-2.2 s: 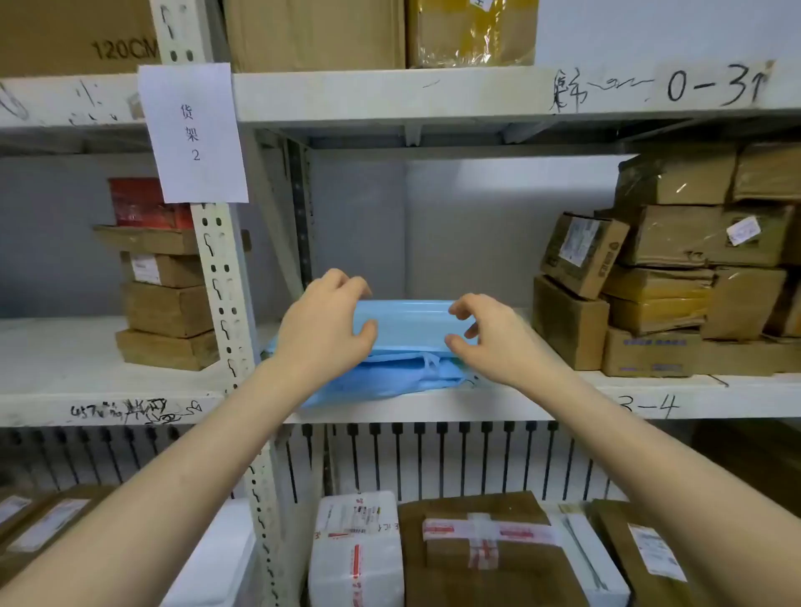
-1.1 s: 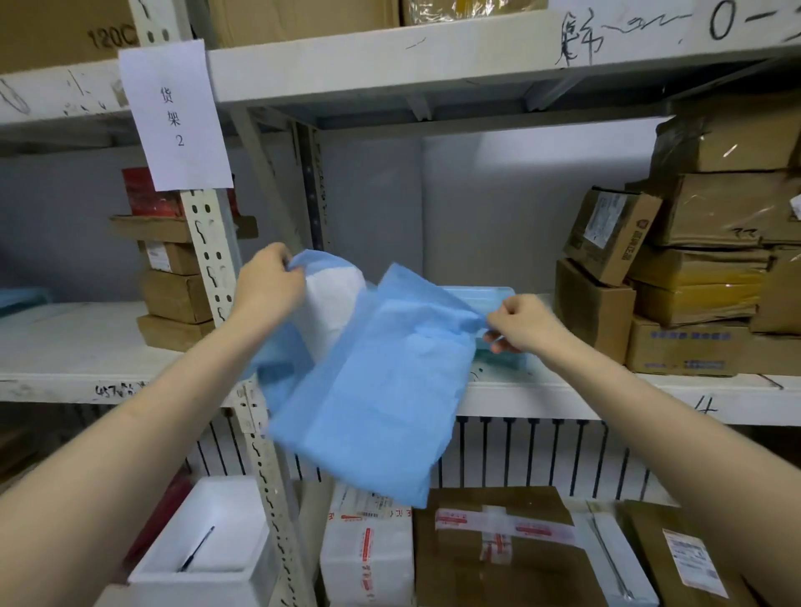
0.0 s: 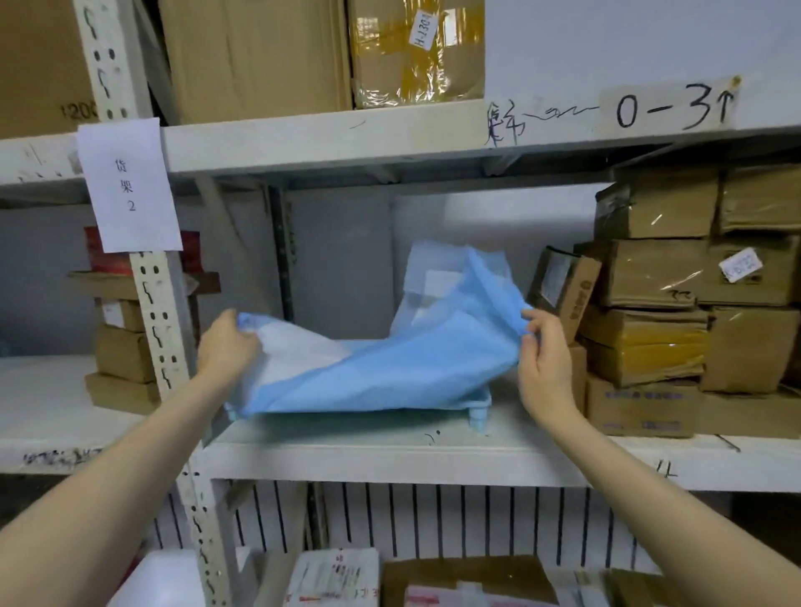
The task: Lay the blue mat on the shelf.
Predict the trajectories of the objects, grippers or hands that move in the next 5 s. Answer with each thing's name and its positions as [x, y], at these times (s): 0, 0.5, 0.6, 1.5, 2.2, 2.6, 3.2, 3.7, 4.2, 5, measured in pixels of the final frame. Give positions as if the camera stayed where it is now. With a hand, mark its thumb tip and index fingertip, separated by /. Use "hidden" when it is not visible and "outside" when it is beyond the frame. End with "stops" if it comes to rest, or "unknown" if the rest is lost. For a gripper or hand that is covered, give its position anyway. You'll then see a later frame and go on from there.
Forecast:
blue and white mat: [388, 357] [378, 403] [378, 405] [370, 424] [394, 429] [388, 434] [372, 434] [372, 417] [391, 388] [378, 413]
left hand: [242, 332]/[238, 330] [328, 380]/[325, 367] [347, 389]/[345, 380] [358, 384]/[365, 391] [338, 366]/[341, 373] [322, 327]/[327, 324] [315, 363]/[313, 357] [306, 320]/[309, 313] [328, 348]/[320, 313] [308, 382]/[304, 382]
right hand: [529, 332]/[520, 328] [455, 386]/[431, 348] [453, 385]/[445, 376] [462, 389]/[479, 388] [500, 413]/[480, 387] [470, 367]/[465, 374] [446, 376]/[446, 378] [451, 366]/[453, 371] [447, 304]/[447, 294] [406, 406]/[410, 398]

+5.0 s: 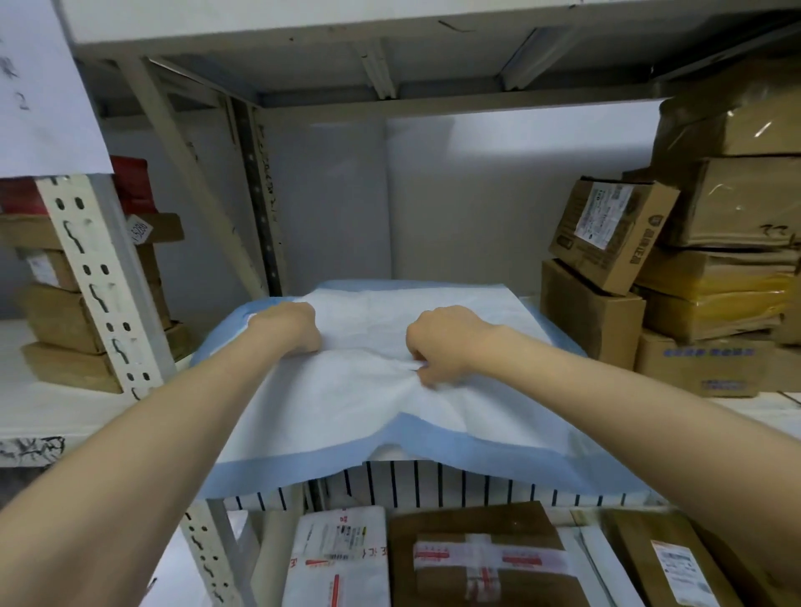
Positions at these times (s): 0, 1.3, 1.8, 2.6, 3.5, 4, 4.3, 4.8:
blue and white mat: [394, 382] [406, 386] [418, 387] [395, 373] [397, 363] [383, 357] [380, 363] [399, 370]
left hand: [304, 347]/[298, 346] [272, 317]/[270, 320] [394, 344]/[388, 350] [401, 354]/[390, 364] [439, 361]/[410, 374] [427, 374]/[436, 377] [426, 379]/[442, 383] [527, 312]/[518, 299]
right hand: [427, 372]/[433, 363] [392, 345]/[413, 348] [482, 322]/[486, 321] [497, 309]/[488, 298] [503, 378]/[519, 345] [550, 364]/[528, 345] [552, 360]/[547, 369] [637, 215]/[664, 163]

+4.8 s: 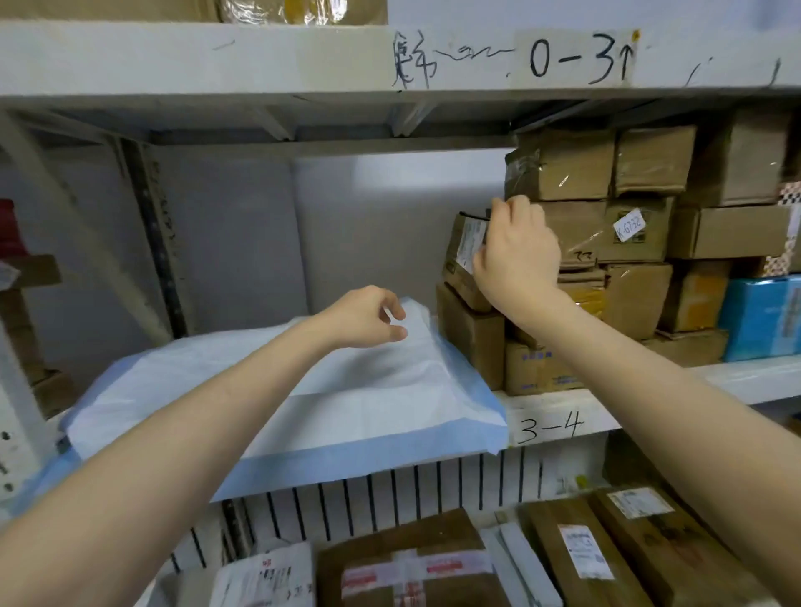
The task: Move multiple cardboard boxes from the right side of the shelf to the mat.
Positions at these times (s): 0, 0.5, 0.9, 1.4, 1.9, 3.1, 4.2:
thin printed cardboard box: [467, 259] [467, 259] [488, 251] [445, 223] [362, 275] [146, 354] [164, 361]
flat cardboard box with white label: [472, 335] [472, 335] [472, 335] [472, 335] [478, 336] [240, 299] [258, 294]
left hand: [407, 329]/[402, 318] [457, 258]/[458, 247] [510, 271]/[470, 218] [437, 240]/[415, 230] [337, 283]/[327, 274] [177, 356]/[150, 364] [230, 378]/[182, 366]
right hand: [484, 244]/[499, 203] [540, 195]/[561, 166] [557, 215]/[564, 179] [512, 265]/[502, 242] [475, 312]/[473, 303] [258, 280]/[287, 281] [259, 265]/[285, 264]

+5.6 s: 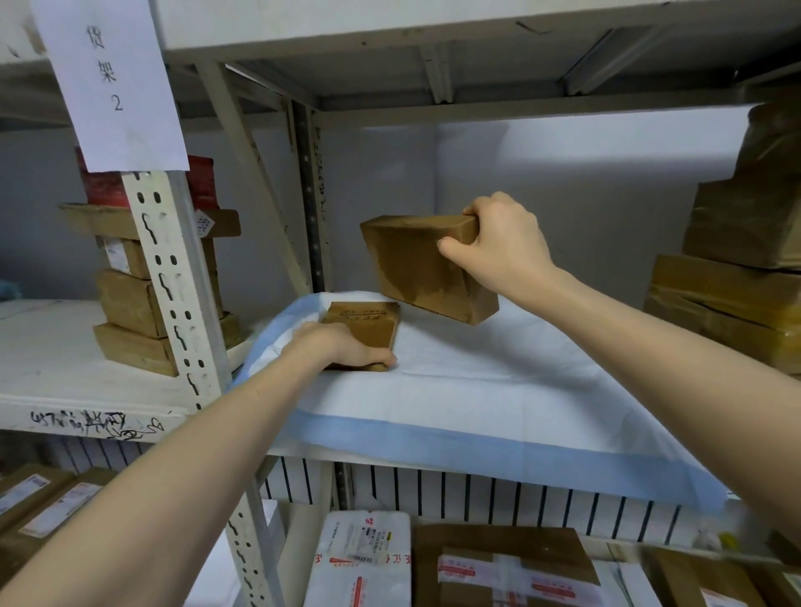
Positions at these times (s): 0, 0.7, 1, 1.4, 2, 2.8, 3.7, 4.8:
thin printed cardboard box: [360, 332] [358, 361] stops
flat cardboard box with white label: [428, 267] [388, 276] [354, 326] [357, 326] [359, 331] [329, 322] stops
small oblong taped cardboard box: [773, 140] [773, 140] [773, 140] [773, 140] [773, 140] [773, 140] [732, 141] [679, 138]
left hand: [402, 361]/[344, 338] [324, 315]/[297, 337] [295, 318]/[290, 325] [317, 284]/[311, 318] [359, 297]/[367, 302] [712, 241]/[707, 223] outside [799, 59]/[740, 116]
right hand: [441, 231]/[460, 227] [383, 298]/[384, 269] [304, 357]/[324, 336] [377, 316]/[389, 334] [383, 297]/[390, 326] outside outside outside

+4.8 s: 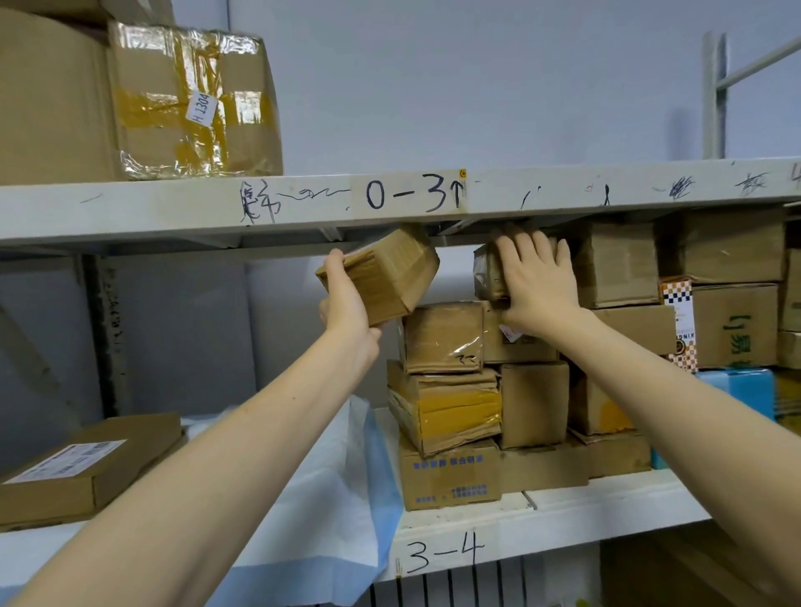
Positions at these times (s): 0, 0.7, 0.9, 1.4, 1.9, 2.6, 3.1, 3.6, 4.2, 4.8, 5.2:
small oblong taped cardboard box: [382, 275] [288, 313] [212, 337] [182, 399] [201, 411] [195, 444] [187, 441] [181, 439] stops
small oblong cardboard box: [503, 270] [377, 295] [300, 301] [251, 383] [260, 435] [261, 434] [245, 431] stops
chunky cardboard box with blue-edged label: [442, 335] [442, 335] [442, 335] [442, 335] [442, 335] [442, 335] [442, 335] [442, 335] [450, 336] [403, 319] [328, 326]
left hand: [346, 252]/[355, 276] [248, 286]/[268, 309] [171, 305]/[187, 332] [149, 353]/[148, 385] [185, 376]/[153, 399] [203, 465]/[221, 411] [178, 443]/[212, 416] [255, 400]/[274, 373] [392, 327]/[383, 326] [357, 285]/[365, 293] [238, 314]/[255, 308]
right hand: [499, 313]/[499, 243] [381, 326]/[366, 265] [307, 332]/[286, 287] [264, 394]/[252, 343] [225, 470]/[259, 417] [259, 447]/[279, 393] [244, 446]/[267, 400] [278, 355]/[281, 357] [458, 327]/[482, 295] [400, 377]/[413, 287] [304, 361]/[360, 301]

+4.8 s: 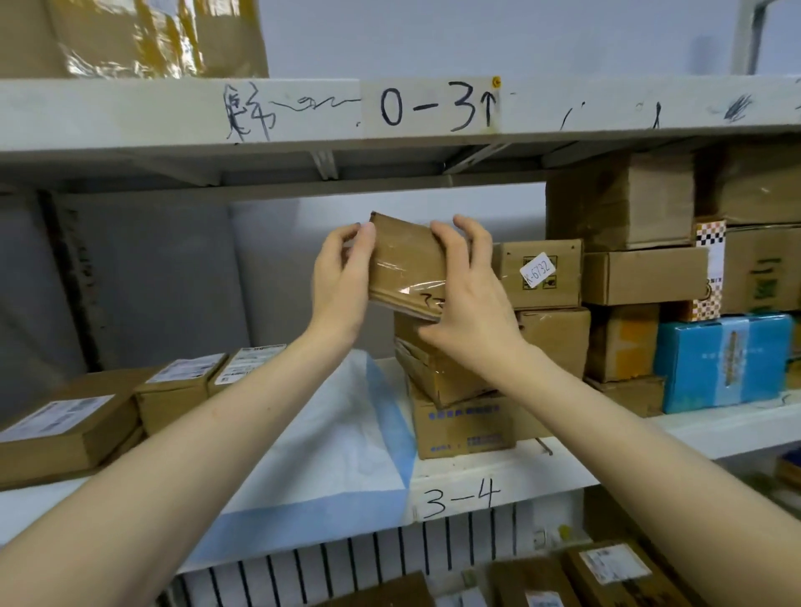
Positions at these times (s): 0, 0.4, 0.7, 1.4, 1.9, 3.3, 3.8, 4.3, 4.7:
chunky cardboard box with blue-edged label: [411, 265] [327, 274] [275, 304] [201, 380] [209, 390] [99, 331] [126, 347] [105, 352] [96, 353]
left hand: [367, 223]/[374, 233] [229, 257]/[247, 251] [185, 297]/[214, 308] [112, 341]/[120, 352] [116, 346]/[109, 365] [29, 298]/[10, 314] [56, 316]/[18, 347] [152, 356]/[153, 323] [150, 367]/[148, 331]
right hand: [415, 327]/[432, 225] [310, 310]/[369, 243] [281, 316]/[283, 317] [208, 371]/[220, 381] [226, 380]/[240, 389] [168, 333]/[172, 333] [202, 334]/[196, 332] [198, 350]/[190, 347] [225, 356]/[217, 353]

